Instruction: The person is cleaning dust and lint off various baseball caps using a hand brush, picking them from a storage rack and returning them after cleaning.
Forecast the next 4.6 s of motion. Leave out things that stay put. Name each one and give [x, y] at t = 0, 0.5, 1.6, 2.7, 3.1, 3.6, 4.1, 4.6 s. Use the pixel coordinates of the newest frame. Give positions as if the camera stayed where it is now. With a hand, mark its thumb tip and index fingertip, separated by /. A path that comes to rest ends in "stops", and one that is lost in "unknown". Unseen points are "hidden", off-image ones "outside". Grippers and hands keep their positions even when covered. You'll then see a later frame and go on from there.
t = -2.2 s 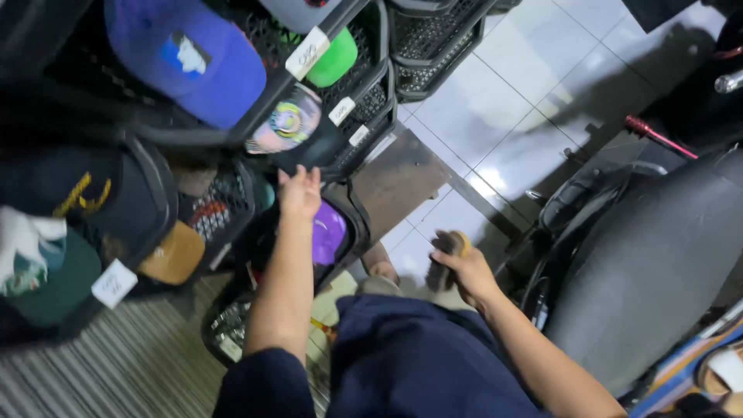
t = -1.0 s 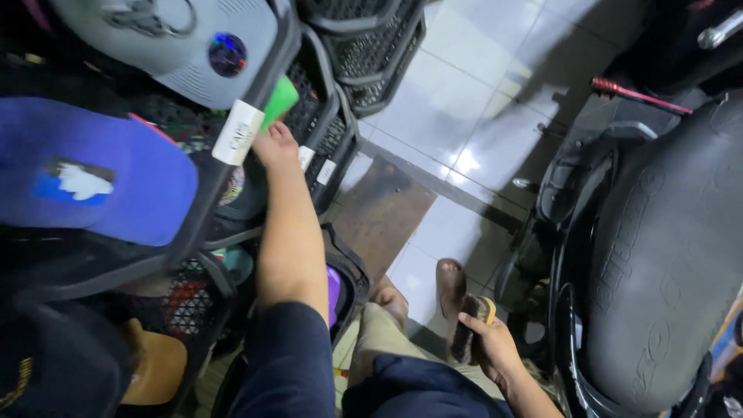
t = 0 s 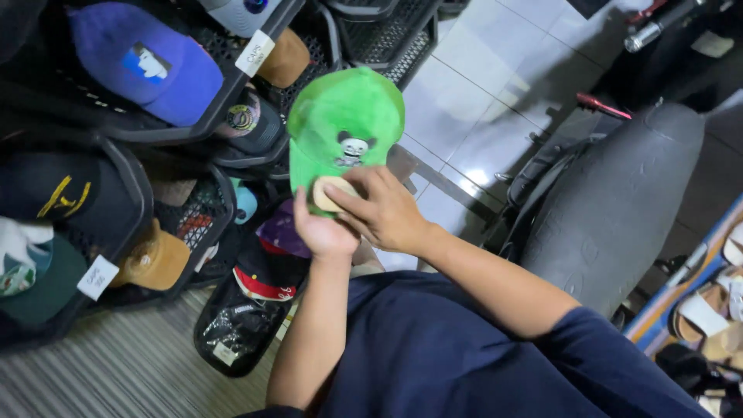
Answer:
green panda cap: [346, 130] [349, 154] [236, 243] [266, 247] [272, 214] [247, 234] [283, 222] [268, 240]
wooden hand brush: [333, 195] [389, 189] [271, 166] [294, 187] [314, 254] [342, 303] [397, 231] [378, 246]
left hand: [299, 186]/[325, 166] [300, 195]/[323, 167] [265, 272]/[250, 232] [232, 259]/[257, 219] [230, 242]/[249, 208] [279, 245]/[234, 207] [275, 238]/[267, 210] [270, 256]/[243, 241]
right hand: [340, 216]/[325, 190] [397, 213]/[397, 186] [274, 177]/[269, 156] [300, 213]/[295, 187] [328, 272]/[317, 250] [367, 318]/[316, 290] [400, 263]/[386, 229] [377, 275]/[370, 248]

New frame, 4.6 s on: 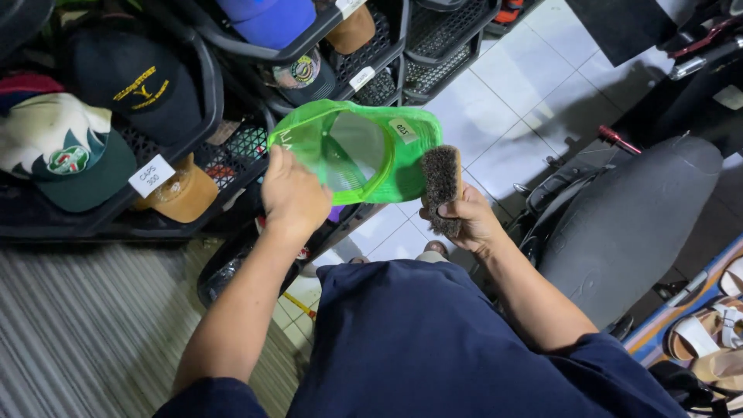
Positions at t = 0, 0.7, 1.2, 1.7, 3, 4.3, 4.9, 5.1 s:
green panda cap: [354, 151] [323, 158] [328, 151] [331, 165] [348, 153] [343, 187] [332, 123] [315, 129]
wooden hand brush: [442, 188] [414, 225] [315, 197] [374, 106] [392, 128] [412, 188] [372, 182] [342, 220]
left hand: [329, 185]/[302, 169] [285, 157]/[291, 134] [297, 170]/[332, 172] [260, 175]/[321, 137] [347, 166]/[348, 129] [327, 189]/[338, 132] [276, 160]/[293, 150] [271, 159]/[308, 137]
right hand: [437, 214]/[432, 190] [420, 244]/[405, 209] [324, 215]/[322, 173] [382, 117]/[386, 82] [395, 138]/[394, 113] [425, 179]/[409, 168] [364, 196]/[374, 163] [336, 216]/[342, 202]

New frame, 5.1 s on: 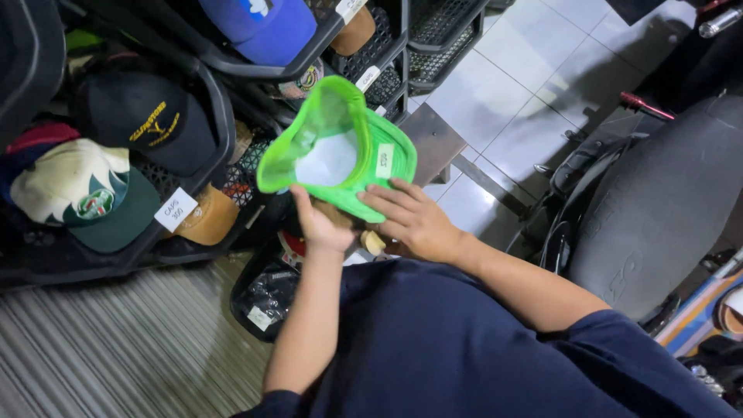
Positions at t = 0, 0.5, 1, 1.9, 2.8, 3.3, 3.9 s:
green panda cap: [334, 151] [335, 140] [360, 113] [360, 132] [317, 144] [334, 150] [413, 135]
wooden hand brush: [374, 242] [401, 201] [369, 169] [368, 164] [327, 195] [365, 222] [471, 185]
left hand: [294, 186]/[327, 157] [331, 188]/[331, 153] [342, 156]/[370, 145] [363, 172]/[375, 165] [301, 183]/[328, 177] [307, 181]/[340, 169] [401, 169]/[407, 171]
right hand: [367, 239]/[371, 223] [407, 224]/[397, 190] [374, 181]/[367, 153] [358, 171]/[355, 160] [333, 215]/[331, 194] [384, 224]/[379, 197] [466, 196]/[461, 183]

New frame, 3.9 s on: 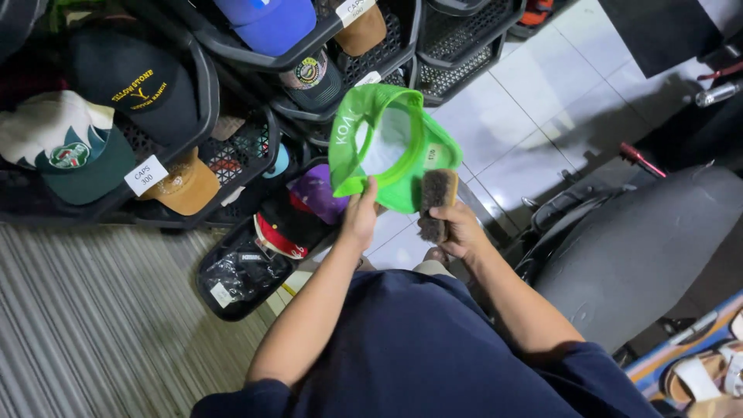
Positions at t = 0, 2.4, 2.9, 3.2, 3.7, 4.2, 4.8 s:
wooden hand brush: [438, 204] hidden hidden hidden [464, 172] [473, 243] [437, 241]

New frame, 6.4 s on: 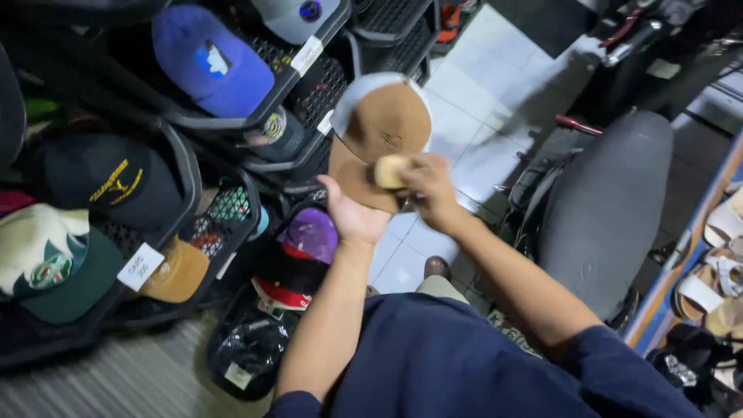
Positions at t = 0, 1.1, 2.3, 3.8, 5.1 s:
wooden hand brush: [391, 172] [388, 79] [414, 129] [416, 249] [380, 150]
brown and white trucker cap: [380, 137] [357, 154] [369, 153] [358, 174] [378, 179]
left hand: [319, 170]/[355, 146] [320, 189]/[335, 165] [306, 168]/[338, 153] [310, 156]/[323, 131] [312, 178]/[374, 141]
right hand: [398, 187]/[398, 169] [386, 104]/[382, 101] [425, 155]/[420, 129] [420, 263]/[410, 233] [390, 167]/[388, 137]

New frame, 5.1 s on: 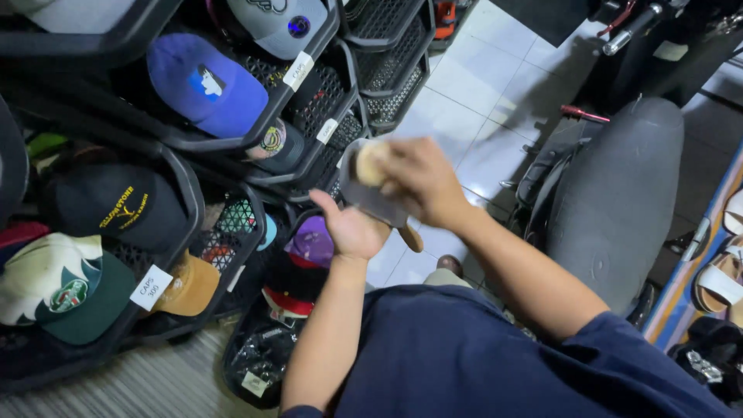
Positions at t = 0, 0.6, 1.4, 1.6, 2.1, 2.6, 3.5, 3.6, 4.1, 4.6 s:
wooden hand brush: [374, 164] [425, 154] [399, 141] [338, 195] [445, 169] [422, 224] [417, 235] [419, 234] [425, 215] [417, 225]
brown and white trucker cap: [374, 192] [377, 182] [371, 186] [412, 169] [364, 182] [378, 175] [369, 193] [372, 191] [377, 201] [369, 175]
left hand: [309, 194]/[369, 154] [371, 194]/[368, 164] [367, 187]/[374, 176] [391, 195]/[395, 182] [355, 188]/[362, 172] [361, 188]/[361, 167] [383, 219]/[394, 190] [388, 219]/[397, 193] [343, 194]/[339, 202] [374, 197]/[370, 195]
right hand: [384, 180]/[380, 151] [432, 147]/[434, 125] [401, 160]/[399, 137] [355, 206]/[344, 188] [447, 157]/[442, 144] [426, 186]/[403, 208] [402, 188]/[408, 223] [402, 189]/[409, 224] [410, 165]/[402, 204] [411, 183]/[411, 209]

